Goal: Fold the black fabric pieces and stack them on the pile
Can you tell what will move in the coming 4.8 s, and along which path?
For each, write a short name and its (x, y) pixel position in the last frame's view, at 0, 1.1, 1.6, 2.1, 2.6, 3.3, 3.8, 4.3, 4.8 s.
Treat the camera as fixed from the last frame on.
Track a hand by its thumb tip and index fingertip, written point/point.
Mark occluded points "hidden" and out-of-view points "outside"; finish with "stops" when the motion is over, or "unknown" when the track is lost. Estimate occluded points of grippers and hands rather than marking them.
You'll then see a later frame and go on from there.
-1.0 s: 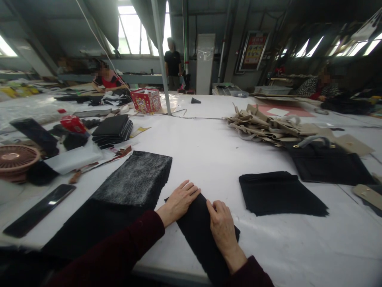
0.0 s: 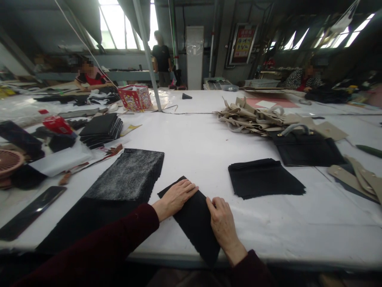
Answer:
left hand: (189, 197)/(200, 190) (193, 202)/(209, 198) (199, 206)/(214, 202) (202, 210)/(218, 206) (202, 212)/(223, 208) (203, 213)/(222, 208) (200, 212)/(215, 210) (211, 223)/(221, 215) (217, 235)/(227, 222)
right hand: (212, 207)/(206, 199) (221, 214)/(215, 204) (223, 217)/(217, 207) (226, 220)/(221, 210) (228, 222)/(223, 213) (235, 225)/(227, 209) (236, 223)/(229, 219) (232, 220)/(229, 225) (233, 212)/(230, 215)

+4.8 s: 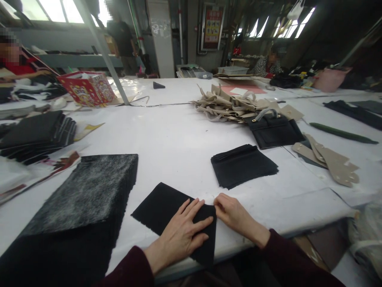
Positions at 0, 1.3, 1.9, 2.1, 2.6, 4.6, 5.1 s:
black fabric piece: (178, 220) (178, 220) (178, 220) (182, 221) (181, 215) (242, 164) (242, 164)
black fabric piece: (60, 255) (60, 255) (60, 255) (60, 255) hidden outside outside
left hand: (205, 236)/(214, 219) (209, 228)/(208, 206) (200, 224)/(202, 203) (180, 209)/(185, 193) (174, 194)/(176, 191) (79, 248)/(88, 249) unknown
right hand: (219, 206)/(217, 211) (218, 216)/(210, 211) (216, 220)/(208, 207) (222, 222)/(212, 209) (206, 208)/(200, 196) (144, 215)/(138, 214) (103, 240)/(88, 246)

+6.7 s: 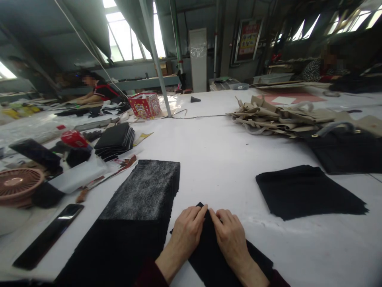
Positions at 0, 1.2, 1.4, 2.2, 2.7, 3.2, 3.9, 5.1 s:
black fabric piece: (212, 255) (207, 241) (207, 241) (210, 252) (215, 259) (219, 265) (226, 261) (229, 273)
left hand: (201, 219)/(208, 207) (202, 217)/(208, 205) (199, 212)/(203, 200) (199, 213)/(207, 202) (200, 218)/(211, 206) (202, 221)/(220, 210) (206, 223)/(223, 217) (219, 237)/(239, 232)
right hand: (218, 220)/(210, 210) (216, 221)/(208, 210) (216, 222)/(208, 211) (214, 214)/(206, 205) (223, 225)/(215, 216) (232, 234)/(224, 226) (247, 249)/(237, 237) (262, 262)/(247, 246)

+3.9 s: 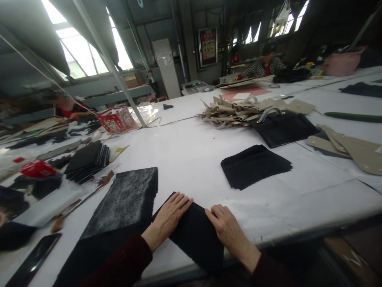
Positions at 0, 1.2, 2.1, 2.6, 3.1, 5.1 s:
black fabric piece: (192, 230) (189, 239) (187, 236) (187, 230) (191, 224) (215, 176)
black fabric piece: (98, 254) (98, 254) (98, 254) (98, 254) (98, 254) (90, 269)
left hand: (181, 210)/(194, 201) (191, 216)/(206, 208) (193, 218)/(208, 210) (172, 212)/(184, 200) (183, 203)/(182, 205) (124, 242)/(129, 244)
right hand: (213, 218)/(205, 212) (223, 224)/(212, 216) (224, 220)/(214, 212) (229, 229)/(220, 219) (217, 217)/(211, 205) (182, 204)/(181, 202)

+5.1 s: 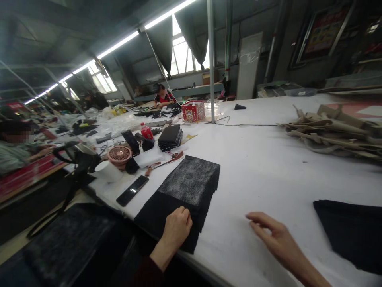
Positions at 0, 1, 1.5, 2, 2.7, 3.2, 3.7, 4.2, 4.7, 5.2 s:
black fabric piece: (164, 218) (181, 219) (192, 220) (251, 261) (259, 272) (254, 260) (247, 250) (246, 248) (248, 250) (251, 259)
right hand: (255, 224)/(250, 219) (198, 220)/(191, 218) (223, 211)/(214, 213) unknown

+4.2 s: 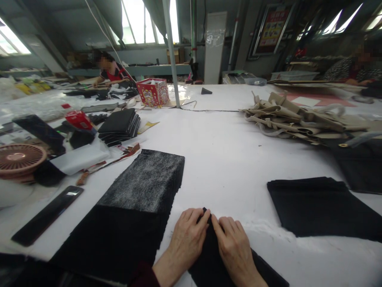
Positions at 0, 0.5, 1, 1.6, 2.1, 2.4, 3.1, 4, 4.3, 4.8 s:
black fabric piece: (210, 261) (211, 263) (214, 268) (218, 270) (221, 270) (225, 275) (231, 276) (234, 277) (234, 275) (232, 270)
left hand: (204, 224)/(212, 212) (201, 221)/(208, 205) (199, 217)/(211, 204) (200, 219)/(216, 207) (203, 224)/(222, 214) (209, 228)/(225, 219) (220, 241)/(241, 234) (235, 258)/(262, 254) (239, 263)/(265, 259) (240, 266)/(273, 265)
right hand: (220, 230)/(212, 216) (221, 229)/(212, 217) (216, 214)/(211, 208) (226, 226)/(218, 220) (235, 237)/(227, 228) (243, 244)/(233, 234) (264, 263)/(251, 251) (279, 281)/(265, 263) (281, 284)/(269, 270) outside/(282, 286)

